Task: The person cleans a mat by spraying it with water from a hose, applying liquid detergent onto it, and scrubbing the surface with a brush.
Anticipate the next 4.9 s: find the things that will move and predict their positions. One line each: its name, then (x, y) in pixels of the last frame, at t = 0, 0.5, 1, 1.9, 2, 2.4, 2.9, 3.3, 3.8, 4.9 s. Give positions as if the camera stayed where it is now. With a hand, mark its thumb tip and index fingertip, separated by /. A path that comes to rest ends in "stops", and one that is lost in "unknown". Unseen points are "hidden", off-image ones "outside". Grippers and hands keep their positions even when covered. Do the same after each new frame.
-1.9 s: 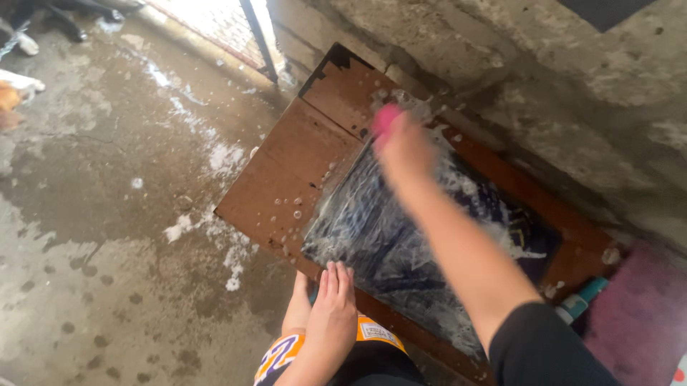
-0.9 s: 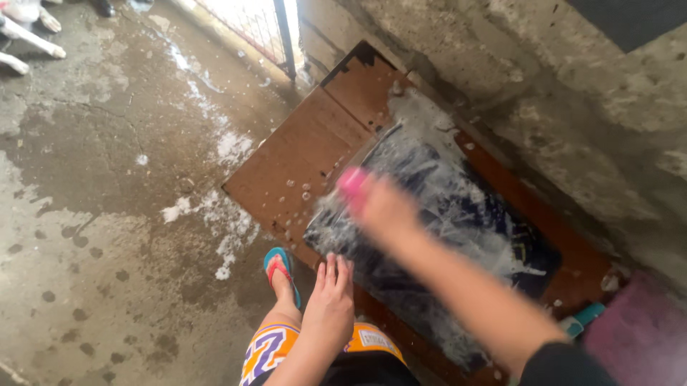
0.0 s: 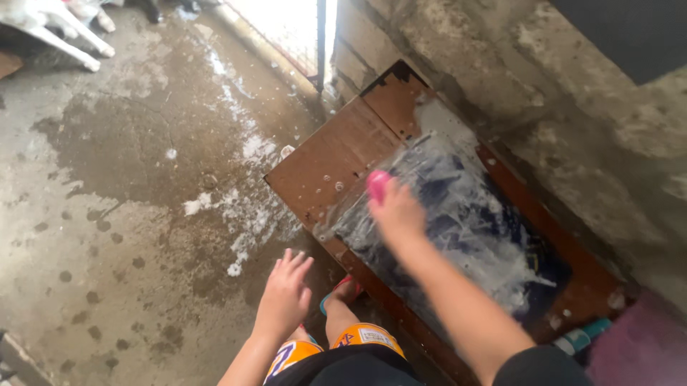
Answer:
pink scrub brush: (379, 190) (344, 228) (382, 190) (395, 163) (437, 171) (431, 189) (429, 213) (455, 220) (482, 237) (482, 237)
green hose with teal spray nozzle: (574, 341) (574, 341) (574, 341) (574, 341) (574, 341) (574, 341) (574, 341) (574, 341) (601, 358) outside
left hand: (303, 288)/(308, 259) (304, 266)/(304, 234) (344, 262)/(352, 249) (378, 242)/(391, 207) (382, 239)/(390, 204) (384, 237)/(393, 202) (389, 221)/(415, 192) (394, 236)/(420, 193) (400, 235)/(431, 191) (522, 251)/(554, 226)
right hand: (363, 212)/(379, 201) (347, 242)/(363, 224) (388, 203)/(405, 191) (422, 163)/(443, 154) (462, 172)/(485, 169) (474, 190)/(499, 190) (489, 218)/(502, 222) (515, 222)/(511, 224) (583, 362)/(605, 383) outside

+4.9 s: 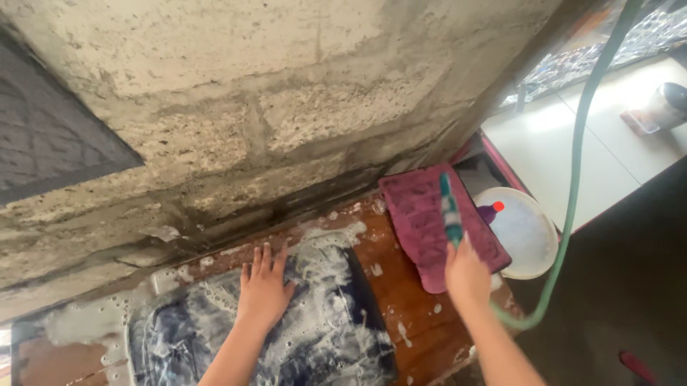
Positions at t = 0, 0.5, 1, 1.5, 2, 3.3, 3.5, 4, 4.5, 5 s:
pink scrub brush: (309, 257) (309, 257) (309, 257) (309, 257) (309, 257) (444, 249) (461, 254) (364, 346) outside outside
green hose with teal spray nozzle: (450, 211) (459, 212) (529, 219) stops
left hand: (293, 285)/(282, 246) (293, 341)/(274, 304) outside outside outside outside/(326, 380) outside/(329, 372) outside outside outside
right hand: (450, 245)/(466, 231) (461, 255)/(481, 239) (420, 346)/(426, 317) outside outside (436, 258)/(441, 251) (450, 266)/(438, 246) (345, 371)/(342, 365) outside outside

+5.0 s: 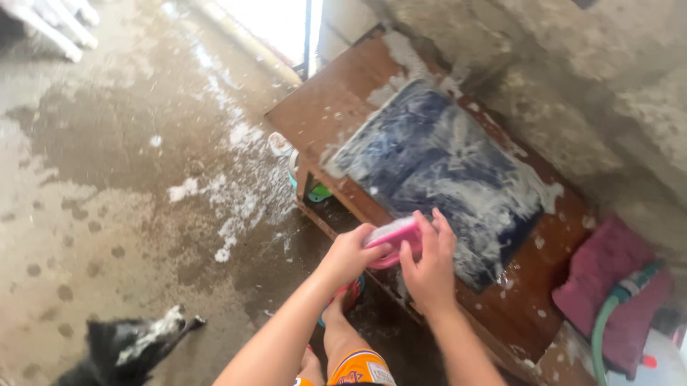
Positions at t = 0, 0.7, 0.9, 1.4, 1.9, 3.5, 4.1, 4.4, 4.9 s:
pink scrub brush: (395, 240) (530, 178) (406, 81) (384, 76) (484, 197) (566, 190) (458, 101) (526, 179) (467, 125)
navy mat with chevron pattern: (440, 177) (440, 177) (440, 177) (440, 177) (425, 121) (476, 120) stops
left hand: (387, 248)/(379, 235) (323, 146)/(345, 120) (315, 142)/(339, 125) (314, 130)/(339, 113) (329, 120)/(354, 109) (354, 154)/(381, 134) (349, 156)/(375, 144) (353, 151)/(379, 140) (345, 131)/(365, 117)
right hand: (408, 237)/(425, 213) (490, 198)/(523, 193) (370, 113)/(396, 106) (350, 124)/(378, 114) (455, 208)/(480, 231) (505, 211)/(547, 203) (423, 150)/(460, 148) (489, 207)/(493, 211) (414, 155)/(437, 150)

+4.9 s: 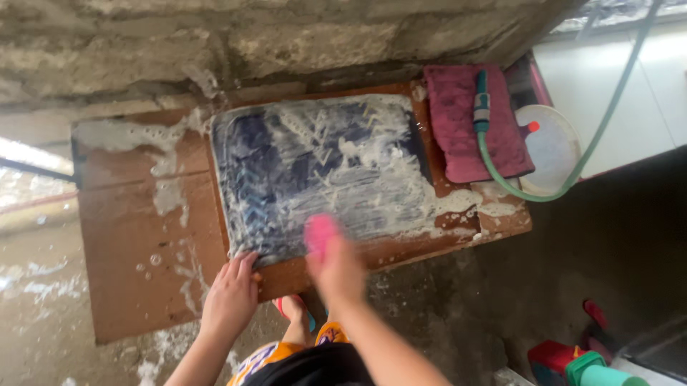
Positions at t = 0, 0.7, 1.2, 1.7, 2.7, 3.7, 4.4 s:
pink scrub brush: (320, 238) (394, 214) (332, 243) (285, 253) (401, 222) (249, 253) (229, 253)
left hand: (252, 281)/(253, 253) (244, 296)/(241, 265) (234, 311)/(227, 281) (210, 319)/(202, 293) (246, 293)/(235, 267) (233, 292)/(219, 268) (249, 301)/(242, 273)
right hand: (314, 250)/(325, 224) (381, 223)/(401, 209) (341, 255)/(318, 235) (302, 268)/(281, 251) (404, 238)/(379, 221) (263, 270)/(251, 243) (242, 270)/(233, 242)

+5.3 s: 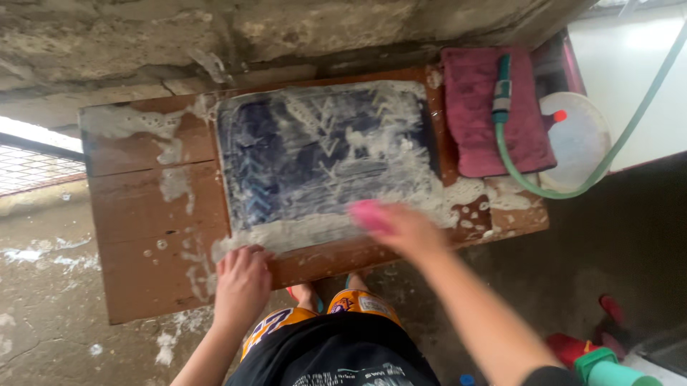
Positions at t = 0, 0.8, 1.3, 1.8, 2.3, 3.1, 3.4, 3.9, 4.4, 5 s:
pink scrub brush: (371, 218) (442, 174) (440, 160) (443, 150) (441, 163) (434, 90) (437, 143) (423, 69) (429, 69) (428, 87)
left hand: (266, 271)/(268, 254) (422, 236)/(430, 205) (424, 241)/(422, 210) (424, 243)/(425, 210) (426, 241)/(425, 208) (431, 245)/(429, 205) (429, 240)/(429, 202) (429, 247)/(428, 207) (432, 241)/(428, 207) (435, 242)/(430, 209)
right hand: (372, 237)/(362, 207) (431, 190)/(453, 156) (432, 167)/(445, 131) (433, 161)/(447, 121) (434, 171)/(447, 127) (427, 91)/(439, 64) (434, 158)/(446, 124) (416, 82)/(432, 43) (423, 78)/(439, 45) (418, 93)/(435, 58)

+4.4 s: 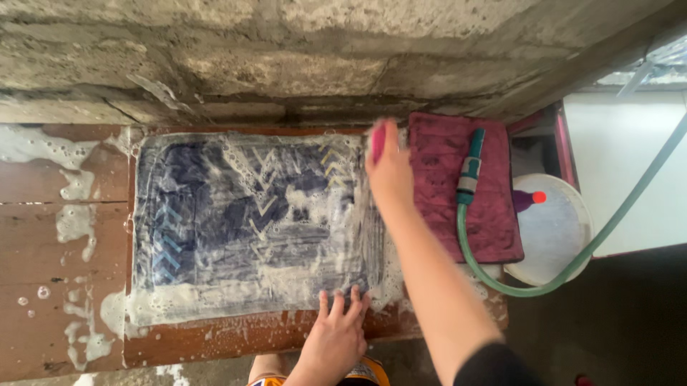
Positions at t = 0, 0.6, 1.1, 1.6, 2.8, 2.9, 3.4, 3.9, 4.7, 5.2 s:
pink scrub brush: (379, 144) (373, 164) (340, 210) (337, 263) (354, 272) (356, 239) (354, 254) (352, 147) (351, 161) (364, 148)
left hand: (360, 336)/(362, 294) (362, 338)/(364, 297) (360, 342)/(357, 299) (349, 341)/(344, 298) (350, 339)/(348, 297) (350, 339)/(348, 295) (348, 337)/(348, 295) (345, 338)/(348, 292) stops
right hand: (371, 152)/(392, 120) (362, 168)/(382, 135) (336, 217)/(337, 184) (326, 272)/(317, 244) (350, 280)/(349, 236) (354, 258)/(358, 214) (352, 269)/(358, 225) (351, 165)/(363, 119) (348, 176)/(358, 134) (358, 161)/(372, 122)

